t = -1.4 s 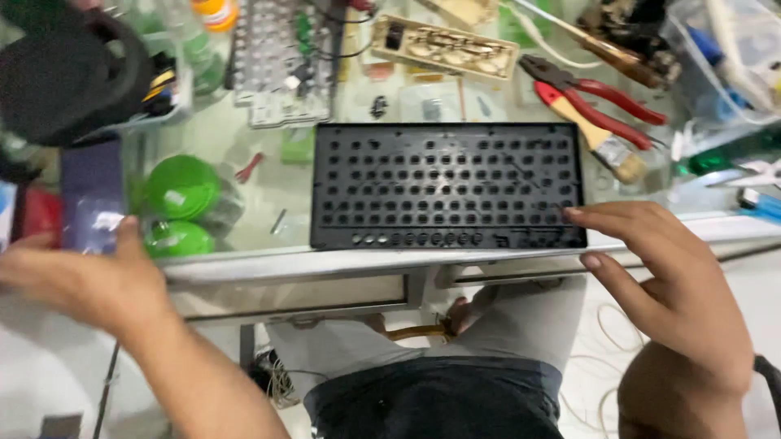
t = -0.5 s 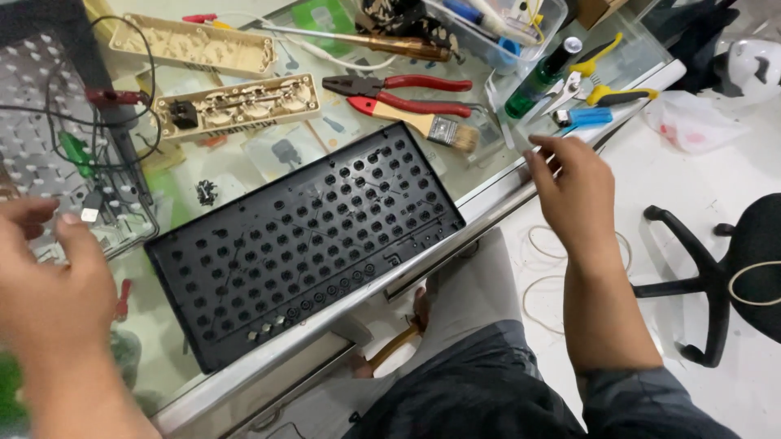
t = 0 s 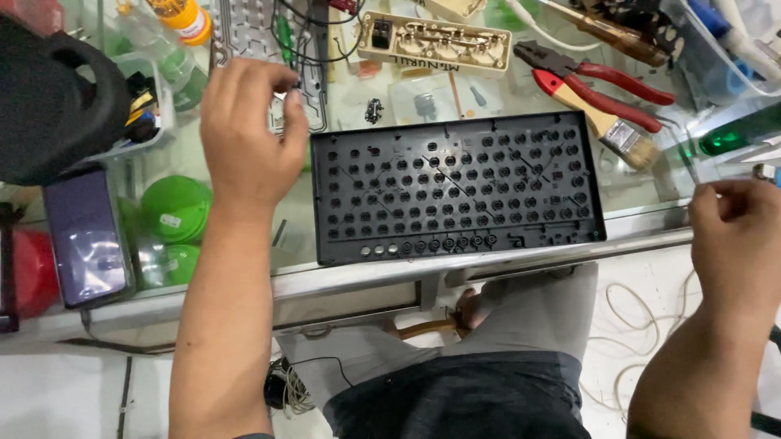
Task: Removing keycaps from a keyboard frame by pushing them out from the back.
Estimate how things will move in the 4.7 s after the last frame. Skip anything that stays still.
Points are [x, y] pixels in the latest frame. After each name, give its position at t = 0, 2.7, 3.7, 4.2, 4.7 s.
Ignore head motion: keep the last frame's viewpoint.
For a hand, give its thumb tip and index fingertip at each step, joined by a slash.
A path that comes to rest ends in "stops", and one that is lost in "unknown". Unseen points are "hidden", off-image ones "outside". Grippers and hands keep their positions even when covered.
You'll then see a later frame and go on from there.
black keyboard frame: [456, 187] [464, 102] [453, 139] [599, 77] [431, 100]
metal tweezers: hidden hidden hidden [299, 79] [277, 82]
left hand: [288, 93]/[289, 84] [328, 85]/[294, 78] [288, 69]/[261, 108] [322, 64]/[332, 84] [335, 71]/[340, 67]

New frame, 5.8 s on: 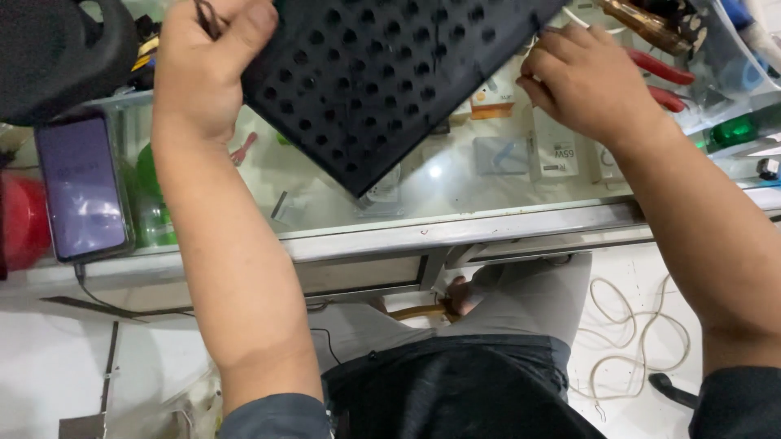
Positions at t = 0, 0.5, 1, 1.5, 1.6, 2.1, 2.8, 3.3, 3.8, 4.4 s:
black keyboard frame: [390, 73] [441, 152] [463, 154] [478, 148] [480, 148] [480, 135] [468, 170] [460, 181] [462, 180] [465, 200]
metal tweezers: [207, 18] [285, 66] [322, 53] [263, 30] [269, 94] [329, 135] [318, 103] [337, 92] stops
left hand: [271, 3]/[224, 45] [332, 96]/[333, 96] [367, 78]/[344, 82] [271, 36]/[270, 34] [278, 95]/[278, 85] [332, 150]/[305, 111] [318, 117]/[313, 102] [333, 102]/[335, 93] [333, 106]/[330, 91] [332, 93]/[326, 76]
right hand: [522, 77]/[538, 73] [587, 41]/outside [441, 101]/[462, 88] [458, 118]/[504, 76] [465, 122]/[499, 72] [475, 112]/[514, 68] [463, 127]/[492, 118] [440, 122]/[410, 90] [439, 117]/[443, 114] [426, 121]/[435, 136]

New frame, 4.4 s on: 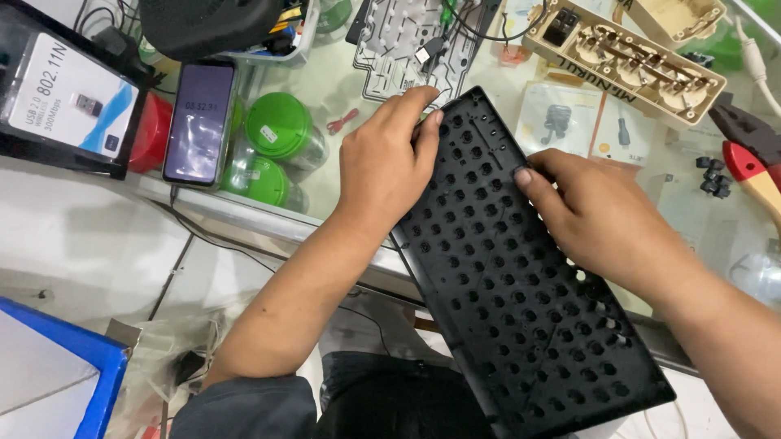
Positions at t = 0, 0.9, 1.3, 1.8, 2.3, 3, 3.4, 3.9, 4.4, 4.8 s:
black keyboard frame: [527, 274] [538, 255] [539, 257] [541, 260] [543, 258] [545, 258] [547, 260] [543, 254] stops
metal tweezers: [444, 113] [453, 113] [447, 111] [450, 115] [454, 114] [467, 128] [457, 122] [444, 114] stops
left hand: [433, 115]/[434, 96] [445, 122]/[449, 107] [439, 120]/[443, 111] [444, 124]/[447, 110] [447, 124]/[450, 107] [460, 139]/[463, 118] [451, 150]/[459, 125] [436, 123]/[440, 106] stops
right hand: [520, 176]/[525, 190] [530, 157]/[542, 171] [527, 160]/[538, 172] [507, 182]/[535, 163] [506, 176]/[536, 164] [507, 175]/[538, 165] [507, 175]/[538, 165] [513, 170]/[540, 160] [542, 141]/[556, 174] [543, 142]/[556, 174]

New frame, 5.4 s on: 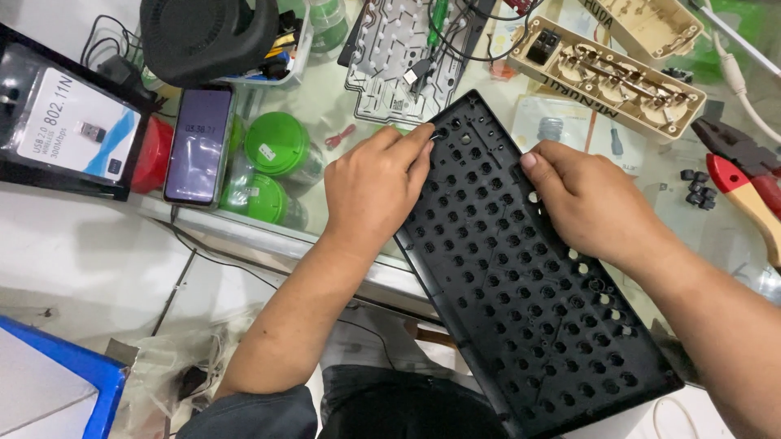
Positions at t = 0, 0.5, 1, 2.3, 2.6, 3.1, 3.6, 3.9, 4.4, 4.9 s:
metal tweezers: [433, 137] hidden hidden [426, 139] [419, 140] [405, 144] [411, 145] [413, 146] [397, 151] [394, 156]
left hand: [426, 145]/[429, 127] [427, 145]/[429, 131] [426, 145]/[430, 128] [415, 146]/[422, 130] [415, 151]/[422, 133] [397, 150]/[405, 133] [402, 153]/[408, 134] [404, 158]/[410, 141] [387, 160]/[394, 141] [387, 165]/[393, 147]
right hand: [527, 160]/[543, 191] [526, 159]/[543, 193] [528, 158]/[547, 189] [534, 154]/[547, 186] [533, 155]/[548, 184] [535, 152]/[550, 182] [534, 151]/[533, 167] [533, 152]/[541, 180] [535, 151]/[546, 182] [533, 152]/[551, 184]

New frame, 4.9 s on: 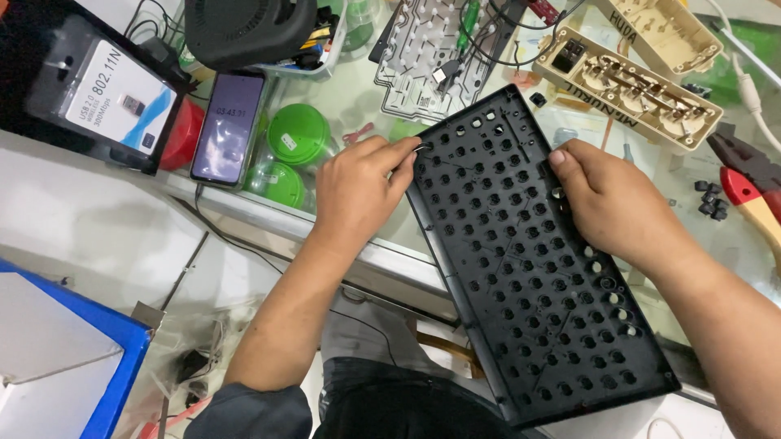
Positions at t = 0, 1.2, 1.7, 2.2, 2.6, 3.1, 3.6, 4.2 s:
black keyboard frame: [541, 260] [545, 261] [545, 243] [551, 234] [563, 239] [568, 240] [574, 248] [557, 215]
metal tweezers: [419, 149] [418, 152] [420, 145] [421, 144] [431, 143] [430, 144] [435, 149] [384, 138]
left hand: [411, 157]/[419, 140] [411, 164]/[415, 151] [406, 152]/[416, 142] [407, 152]/[415, 137] [419, 156]/[425, 140] [421, 158]/[422, 136] [425, 159]/[429, 146] [416, 150]/[395, 130]
right hand: [554, 153]/[569, 186] [556, 152]/[557, 179] [573, 146]/[576, 175] [586, 140]/[586, 170] [589, 142]/[586, 167] [589, 142]/[592, 172] [591, 145]/[592, 175] [601, 115]/[624, 154]

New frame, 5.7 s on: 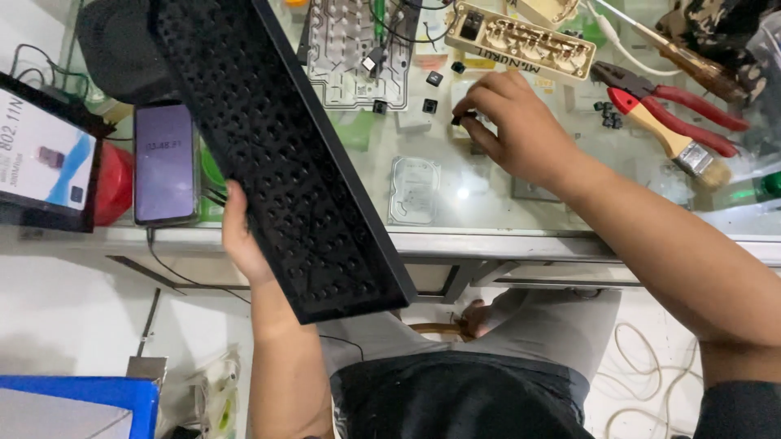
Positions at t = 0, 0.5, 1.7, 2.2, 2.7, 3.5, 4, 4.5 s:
black keyboard frame: [278, 146] [288, 139] [312, 128] [300, 123] [294, 123] [307, 122] [312, 115] [315, 115]
metal tweezers: [216, 195] [218, 190] [237, 190] [226, 186] [228, 193] [238, 194] [241, 192] [241, 188]
bunch of square black keycaps: [459, 118] [421, 108] [500, 147] [500, 147] [500, 147] [498, 146] [530, 80] hidden
beige power strip base with contacts: [521, 43] [521, 43] [533, 16] hidden hidden hidden hidden hidden
left hand: [235, 184]/[267, 148] [240, 180]/[272, 142] [268, 184]/[280, 160] [248, 166]/[259, 168] [259, 185]/[265, 173] [272, 185]/[271, 162] stops
right hand: [467, 124]/[460, 116] [384, 129]/[399, 102] [522, 32]/outside unknown

